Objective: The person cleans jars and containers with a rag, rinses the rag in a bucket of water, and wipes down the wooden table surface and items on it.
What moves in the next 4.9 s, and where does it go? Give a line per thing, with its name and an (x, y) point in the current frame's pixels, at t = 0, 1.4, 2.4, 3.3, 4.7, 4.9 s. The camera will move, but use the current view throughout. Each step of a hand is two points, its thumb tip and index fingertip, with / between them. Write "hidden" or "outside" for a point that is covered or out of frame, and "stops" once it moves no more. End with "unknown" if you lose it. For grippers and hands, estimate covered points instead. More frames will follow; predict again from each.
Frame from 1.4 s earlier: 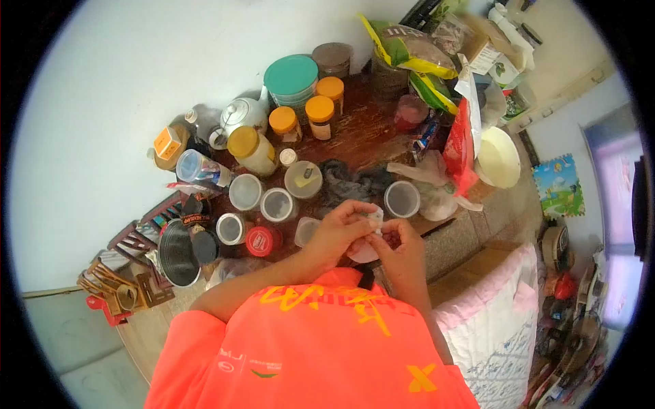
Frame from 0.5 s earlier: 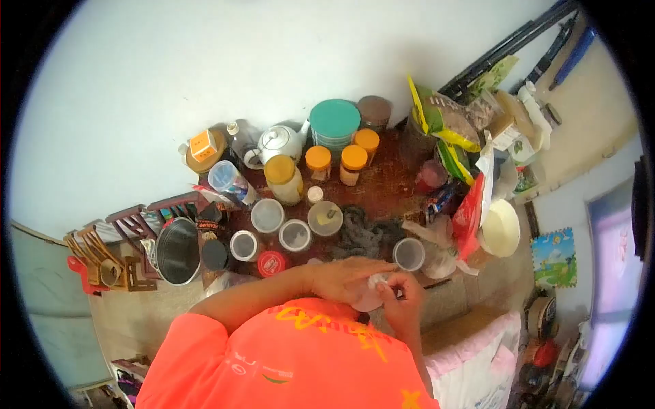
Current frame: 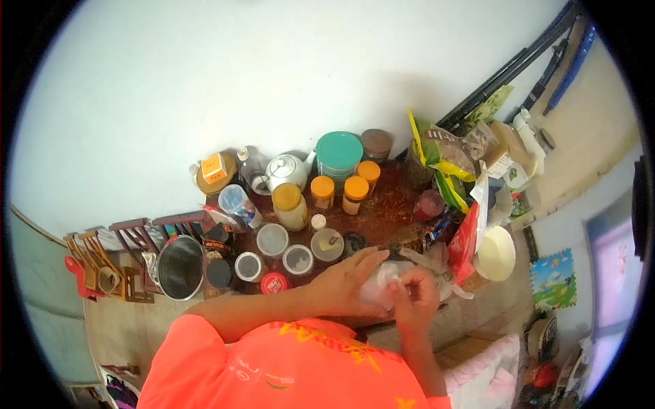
jar wrapped in a knotted clear bag: (383, 286) (342, 126) stops
clear jar with pink label: (406, 280) (406, 280) (403, 280) (339, 214) (342, 288) (338, 275)
gray rag: (354, 243) (354, 243) (354, 243) (354, 243) (334, 259) (348, 231)
left hand: (380, 314)/(385, 254) (349, 126)/(329, 98) (354, 268)/(361, 253) (339, 238)/(315, 182) (346, 294)/(352, 250) (337, 297)/(336, 245)
right hand: (394, 281)/(402, 284) (432, 290)/(431, 287) (406, 287)/(434, 270) (335, 241)/(360, 166) (349, 263)/(357, 231) (371, 240)/(376, 215)

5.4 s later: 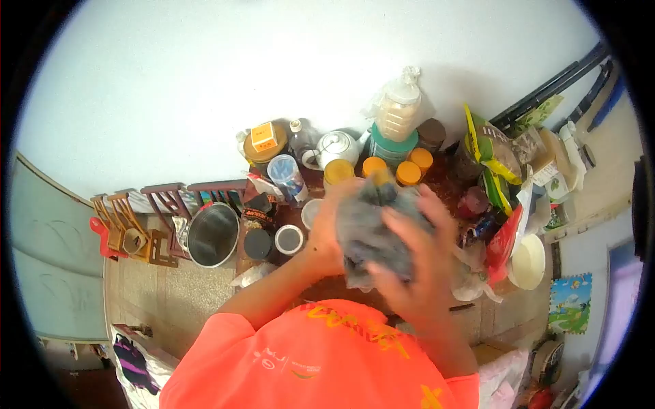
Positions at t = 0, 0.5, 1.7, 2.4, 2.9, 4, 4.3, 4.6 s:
clear jar with pink label: (388, 237) (385, 215) (419, 234) (406, 231) (404, 195) (453, 140) (442, 124) (445, 122)
gray rag: (377, 227) (446, 201) (456, 246) (431, 228) (428, 256) (425, 273) (420, 275) (417, 274)
left hand: (376, 245)/(363, 184) (396, 250)/(375, 193) (417, 251)/(419, 201) (421, 217)/(421, 209) (375, 151)/(420, 173) (456, 119)/(441, 117) (459, 127)/(429, 99) (462, 136)/(434, 104)
right hand: (395, 261)/(412, 220) (462, 207)/(470, 186) (458, 246)/(447, 225) (430, 244)/(447, 221) (437, 260)/(443, 245) (436, 275)/(440, 264) (430, 276)/(435, 267) (425, 274)/(432, 264)

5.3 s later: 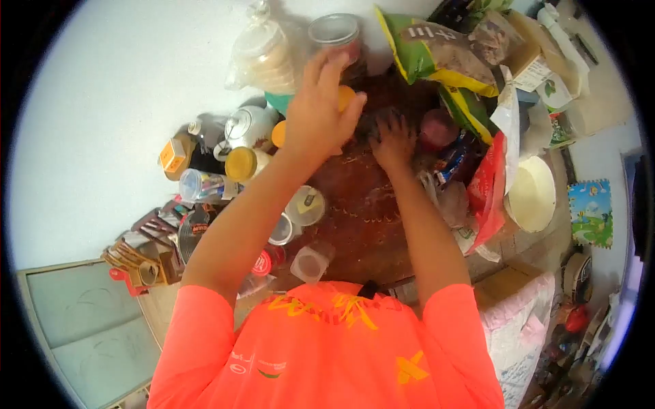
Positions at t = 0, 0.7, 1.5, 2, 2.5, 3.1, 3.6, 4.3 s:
gray rag: (387, 123) (377, 236) (385, 155) (382, 281) (372, 244) (372, 247) (385, 183) (380, 266)
round clear tub with yellowish lid: (305, 206) (308, 204) (326, 175) stops
large jar with mustard-yellow lid: (249, 166) (249, 166) (249, 166) (249, 166) (249, 169) (262, 157) stops
left hand: (356, 93)/(336, 56) (312, 230)/(295, 184) (330, 199)/(317, 159) (239, 215)/(234, 202) (266, 188)/(234, 164) (277, 178)/(250, 152) (271, 189)/(244, 162) (202, 191)/(177, 172)
right hand: (373, 136)/(381, 117) (373, 256)/(372, 239) (383, 169)/(386, 149) (386, 293)/(386, 280) (382, 255)/(386, 239) (380, 257)/(385, 242) (382, 208)/(385, 188) (388, 281)/(390, 268)

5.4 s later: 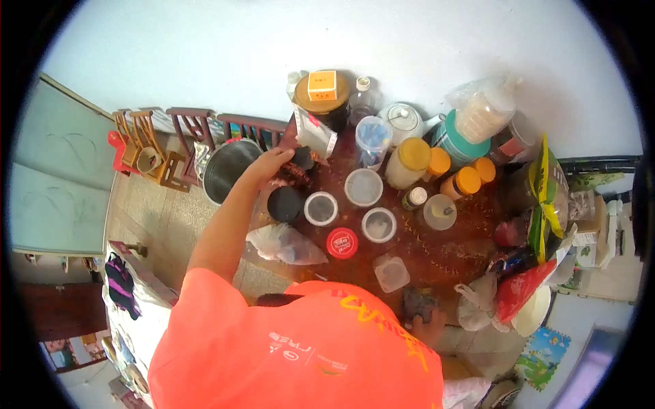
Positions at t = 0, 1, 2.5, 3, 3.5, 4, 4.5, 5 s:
gray rag: (419, 305) (418, 303) (402, 310) (462, 232) (415, 283) (433, 288) (436, 273) (436, 273)
square clear plastic container: (391, 272) (391, 272) (391, 272) (391, 272) (391, 272) (396, 270) (375, 280) (364, 290)
left hand: (291, 152)/(294, 158) (294, 181)/(305, 194) (339, 270)/(334, 254) (340, 263)/(337, 247) (337, 270)/(335, 261) (388, 286)/(418, 259) (366, 290)/(392, 265) (355, 300)/(377, 272)
right hand: (418, 319)/(427, 310) (418, 318)/(426, 310) (399, 317)/(412, 313) (445, 244)/(460, 236) (400, 296)/(410, 290) (445, 284)/(454, 284) (407, 263)/(414, 252) (411, 285)/(408, 287)

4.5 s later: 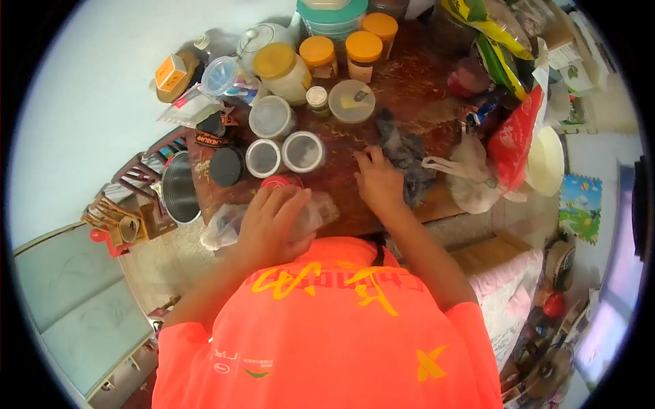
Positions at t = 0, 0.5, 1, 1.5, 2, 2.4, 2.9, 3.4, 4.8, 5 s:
gray rag: (405, 155) (405, 155) (405, 155) (405, 155) (405, 155) (405, 155) (356, 195) (349, 224) (242, 211) (187, 254)
square clear plastic container: (312, 215) (305, 231) (327, 249) (351, 228) (364, 213) (347, 208) (322, 176) (378, 159) (371, 157) (371, 157)
thin red string: hidden (361, 178) (398, 239) (440, 253) hidden hidden hidden hidden hidden hidden
clear plastic bag with small items: (224, 227) (224, 227) (224, 227) (224, 227) (224, 227) (224, 227) (224, 227) (224, 227) (213, 256) (215, 273)
left hand: (306, 231)/(308, 191) (300, 247)/(296, 208) (313, 261)/(320, 228) (350, 243)/(353, 209) (365, 232)/(370, 196) (348, 223)/(346, 186) (318, 199)/(293, 157) (382, 177)/(386, 140) (194, 257)/(196, 255) (199, 260)/(197, 256)
right hand: (357, 173)/(357, 156) (365, 197)/(366, 200) (395, 254)/(388, 254) (436, 263)/(431, 266) (439, 219)/(433, 216) (411, 211)/(428, 187) (351, 200)/(348, 174) (359, 245)/(351, 231) (241, 229)/(233, 208) (191, 261)/(176, 243)

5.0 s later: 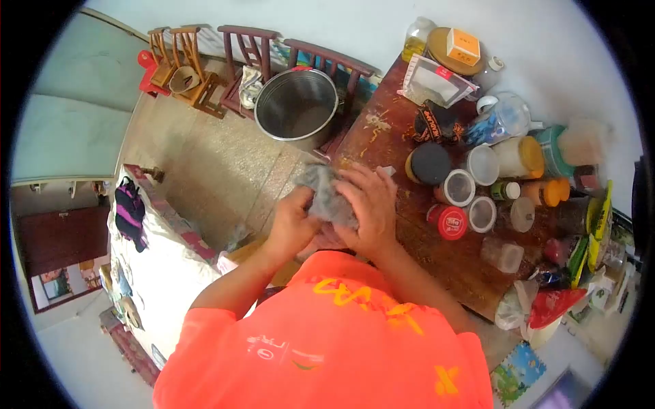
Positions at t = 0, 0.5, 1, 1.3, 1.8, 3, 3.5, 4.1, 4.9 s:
gray rag: (329, 194) (359, 242) (364, 230) (399, 243) (389, 232) (384, 164) (361, 115) (438, 252) (472, 253)
clear plastic bag with small items: (330, 235) (339, 248) (352, 291) (346, 285) (357, 365) (279, 260) (260, 272) (321, 232) (382, 181)
left hand: (325, 207)/(321, 199) (340, 227)/(343, 220) (341, 205)/(353, 187) (277, 174)/(310, 187) (373, 315)/(390, 307) (249, 203)/(248, 206) (226, 237)/(227, 241) (287, 173)/(289, 180) (386, 136)/(374, 134)
right hand: (341, 211)/(346, 180) (352, 224)/(343, 209) (356, 266)/(371, 237) (378, 274)/(395, 256) (375, 241)/(373, 213) (378, 181)/(392, 168) (360, 131)/(360, 115) (437, 274)/(447, 257) (464, 279)/(475, 263)

